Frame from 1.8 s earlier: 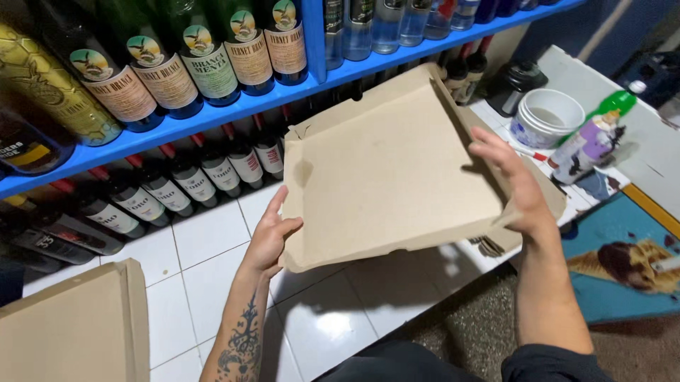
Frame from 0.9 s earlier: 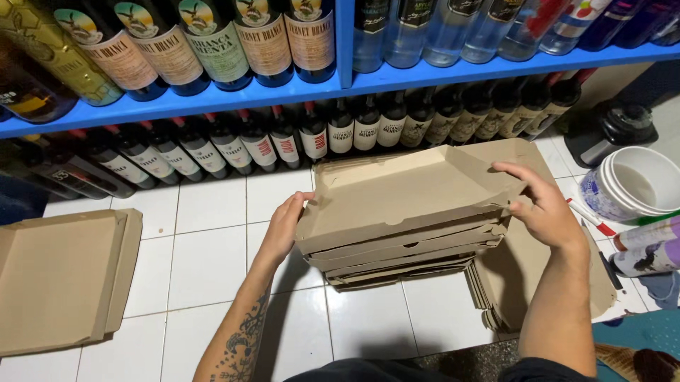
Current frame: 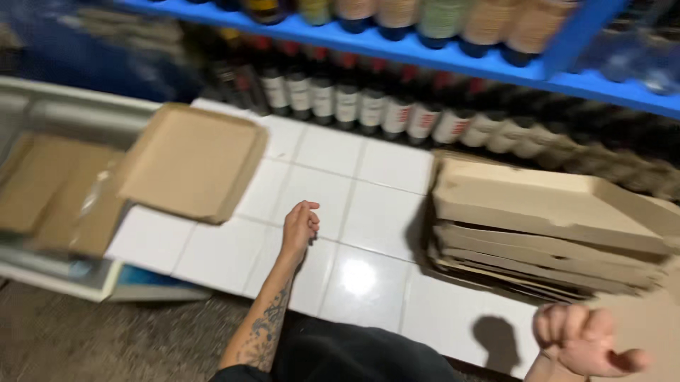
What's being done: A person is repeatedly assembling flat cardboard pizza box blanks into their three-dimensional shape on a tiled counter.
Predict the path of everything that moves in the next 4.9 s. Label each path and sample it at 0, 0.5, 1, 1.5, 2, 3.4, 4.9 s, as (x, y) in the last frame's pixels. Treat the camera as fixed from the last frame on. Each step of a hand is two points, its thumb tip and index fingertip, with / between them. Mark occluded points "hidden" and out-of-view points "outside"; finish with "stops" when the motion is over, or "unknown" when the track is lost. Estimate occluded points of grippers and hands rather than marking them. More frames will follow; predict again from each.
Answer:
brown cardboard pizza box tray: (193, 161) (193, 161) (194, 159) (259, 189) (311, 212) (313, 208) (314, 206)
left hand: (305, 203)/(318, 207) (200, 217)/(204, 217) (176, 205)/(171, 209) (255, 243)/(259, 233) (273, 269)/(270, 274) (326, 291)/(336, 277) (330, 277)/(330, 279)
right hand: (642, 357)/(587, 338) (362, 286)/(360, 293) (357, 268)/(357, 276) (332, 258)/(335, 248) (355, 269)/(369, 258) (342, 281)/(365, 260) (338, 283)/(360, 259)

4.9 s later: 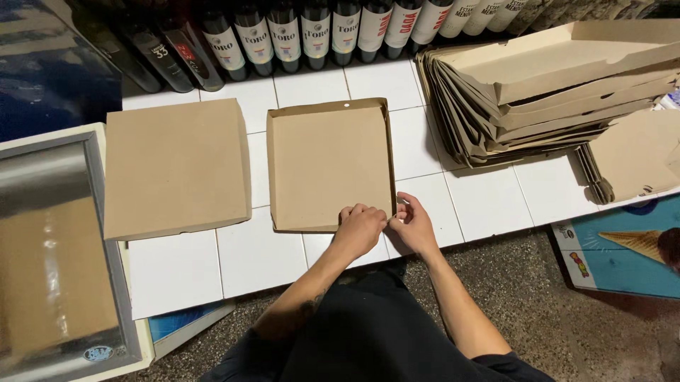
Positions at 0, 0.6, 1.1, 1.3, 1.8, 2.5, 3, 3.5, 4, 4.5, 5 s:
brown cardboard pizza box tray: (329, 166) (334, 167) (323, 173) (316, 173) (311, 171) (343, 172) (316, 179) (316, 176) (343, 186) (322, 180) (323, 173)
left hand: (383, 223)/(382, 226) (380, 225)/(379, 227) (331, 235)/(312, 232) (334, 233)/(321, 216) (359, 226)/(365, 224) (346, 244)/(321, 228) (361, 236)/(363, 225) (358, 228)/(363, 229) (338, 261)/(341, 252) (338, 244)/(336, 220) (362, 236)/(371, 234)
right hand: (393, 224)/(398, 195) (403, 208)/(400, 196) (414, 206)/(416, 181) (389, 218)/(387, 199) (375, 223)/(380, 203) (418, 203)/(428, 177) (382, 222)/(389, 205) (382, 227)/(387, 201) (412, 206)/(421, 184) (394, 217)/(396, 200) (376, 237)/(384, 207)

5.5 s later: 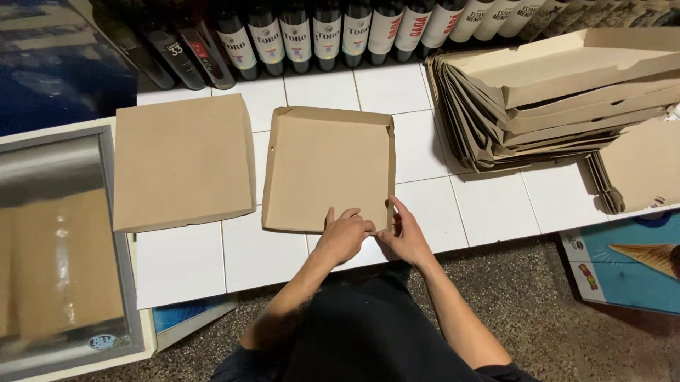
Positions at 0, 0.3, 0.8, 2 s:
brown cardboard pizza box tray: (329, 171) (332, 176) (336, 185) (342, 196)
left hand: (365, 235)/(374, 233) (351, 250)/(361, 251) (343, 262)/(333, 255) (289, 236)/(270, 205)
right hand: (380, 235)/(391, 197) (400, 223)/(406, 197) (408, 204)/(407, 193) (420, 217)/(421, 204)

